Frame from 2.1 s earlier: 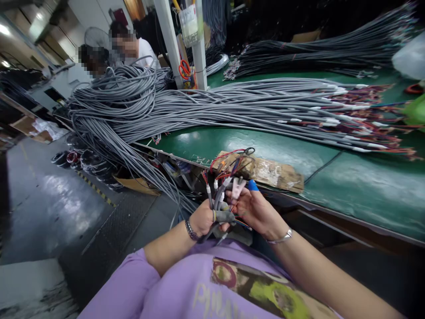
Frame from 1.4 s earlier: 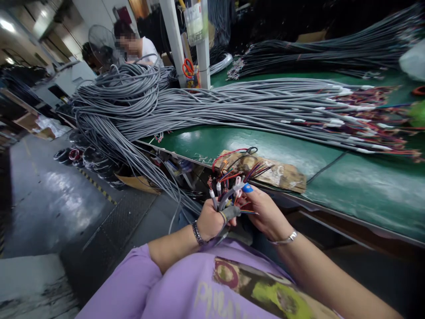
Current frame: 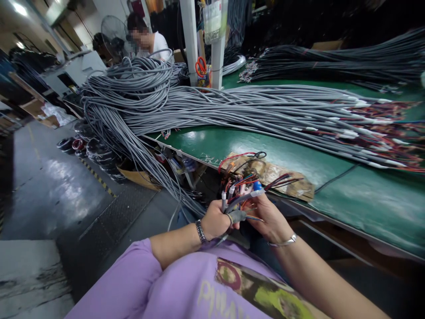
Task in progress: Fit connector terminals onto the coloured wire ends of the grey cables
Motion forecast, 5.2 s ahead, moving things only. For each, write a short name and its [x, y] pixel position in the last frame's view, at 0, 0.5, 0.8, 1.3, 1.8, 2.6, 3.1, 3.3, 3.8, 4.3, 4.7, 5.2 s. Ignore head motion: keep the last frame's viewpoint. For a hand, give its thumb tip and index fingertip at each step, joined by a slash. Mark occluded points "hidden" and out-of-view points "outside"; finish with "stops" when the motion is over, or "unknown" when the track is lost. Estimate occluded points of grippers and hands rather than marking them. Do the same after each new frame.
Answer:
bunch of grey cables with coloured wire ends: [230, 204] [222, 203] [222, 199] [226, 199] [227, 198] [223, 202] [225, 200] [223, 200] [217, 204] [219, 201] stops
left hand: [250, 212]/[238, 224] [242, 210]/[233, 225] [244, 209]/[234, 224] [249, 207]/[238, 223] [247, 206]/[238, 222] [243, 209]/[236, 223] [248, 207]/[238, 220] [245, 205]/[236, 221] [236, 207]/[232, 222] [237, 202]/[234, 215] stops
right hand: [252, 181]/[242, 195] [251, 184]/[245, 190] [251, 185]/[244, 194] [254, 183]/[240, 191] [255, 181]/[241, 189] [253, 184]/[243, 189] [253, 184]/[239, 190] [258, 183]/[244, 190] [253, 186]/[245, 191] [256, 184]/[237, 191] [254, 183]/[239, 187] [254, 183]/[241, 187]

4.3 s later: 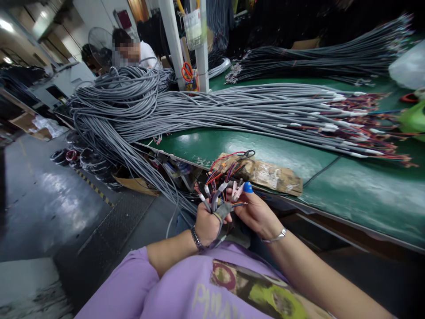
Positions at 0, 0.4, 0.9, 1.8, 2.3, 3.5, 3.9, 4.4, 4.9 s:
left hand: [229, 202]/[228, 215] [231, 204]/[229, 216] [230, 203]/[228, 217] [230, 205]/[229, 218] [227, 212]/[224, 223] [233, 214]/[228, 226] [227, 210]/[226, 223] [235, 205]/[230, 217] [239, 206]/[234, 219]
right hand: [246, 183]/[229, 191] [245, 182]/[231, 187] [244, 182]/[233, 187] [246, 183]/[232, 195] [231, 212]/[225, 211] [223, 210]/[225, 212] [227, 208]/[229, 214] [246, 179]/[235, 190] [247, 181]/[229, 191]

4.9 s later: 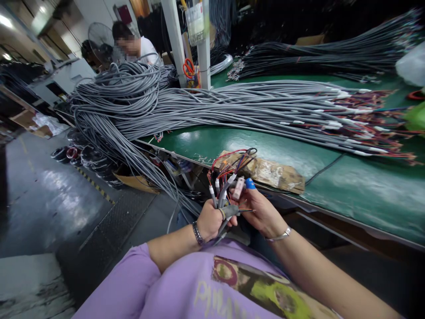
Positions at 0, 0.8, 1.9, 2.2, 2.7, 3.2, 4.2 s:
bunch of grey cables with coloured wire ends: [219, 198] [218, 212] [219, 199] [215, 203] [225, 213] [217, 207] [208, 202]
left hand: [241, 204]/[235, 217] [238, 218]/[233, 230] [239, 203]/[236, 216] [233, 207]/[230, 222] [244, 227]/[234, 232] [238, 215]/[231, 225] [225, 205]/[225, 218]
right hand: [249, 179]/[230, 189] [232, 211]/[233, 216] [245, 178]/[233, 187] [246, 187]/[235, 198] [230, 212]/[231, 215] [229, 208]/[230, 213] [227, 209]/[230, 213]

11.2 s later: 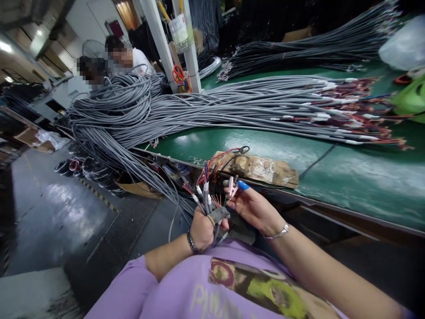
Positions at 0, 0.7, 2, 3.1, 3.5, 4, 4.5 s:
bunch of grey cables with coloured wire ends: [205, 203] [211, 203] [213, 205] [210, 205] [218, 213] [218, 214] [191, 199]
left hand: [226, 206]/[226, 217] [229, 203]/[231, 217] [229, 206]/[224, 208] [220, 200]/[213, 198] [225, 206]/[225, 204] [227, 209]/[226, 208] [208, 198]/[208, 196]
right hand: [237, 180]/[230, 184] [239, 178]/[228, 183] [238, 178]/[232, 182] [238, 177]/[231, 186] [235, 175]/[229, 182] [243, 176]/[233, 183] [250, 187]/[244, 192]

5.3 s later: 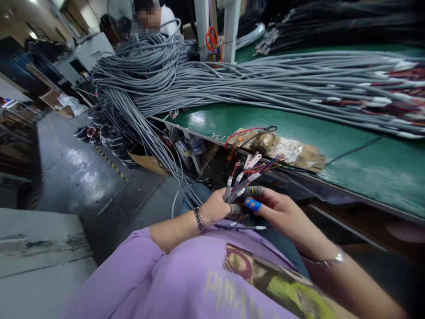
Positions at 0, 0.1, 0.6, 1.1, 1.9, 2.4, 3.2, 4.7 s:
bunch of grey cables with coloured wire ends: [232, 193] [232, 193] [225, 191] [213, 175] [220, 177] [220, 179] [216, 176] [224, 174]
left hand: [253, 215]/[245, 200] [253, 217]/[245, 199] [243, 205]/[244, 207] [226, 178]/[238, 183] [238, 180]/[234, 191] [239, 190]/[232, 198] [238, 182]/[232, 195] [244, 184]/[236, 198]
right hand: [245, 202]/[240, 197] [240, 205]/[236, 200] [241, 195]/[244, 202] [239, 200]/[236, 197] [235, 184]/[239, 183] [233, 182]/[236, 185] [238, 182]/[234, 184] [239, 179]/[235, 181]

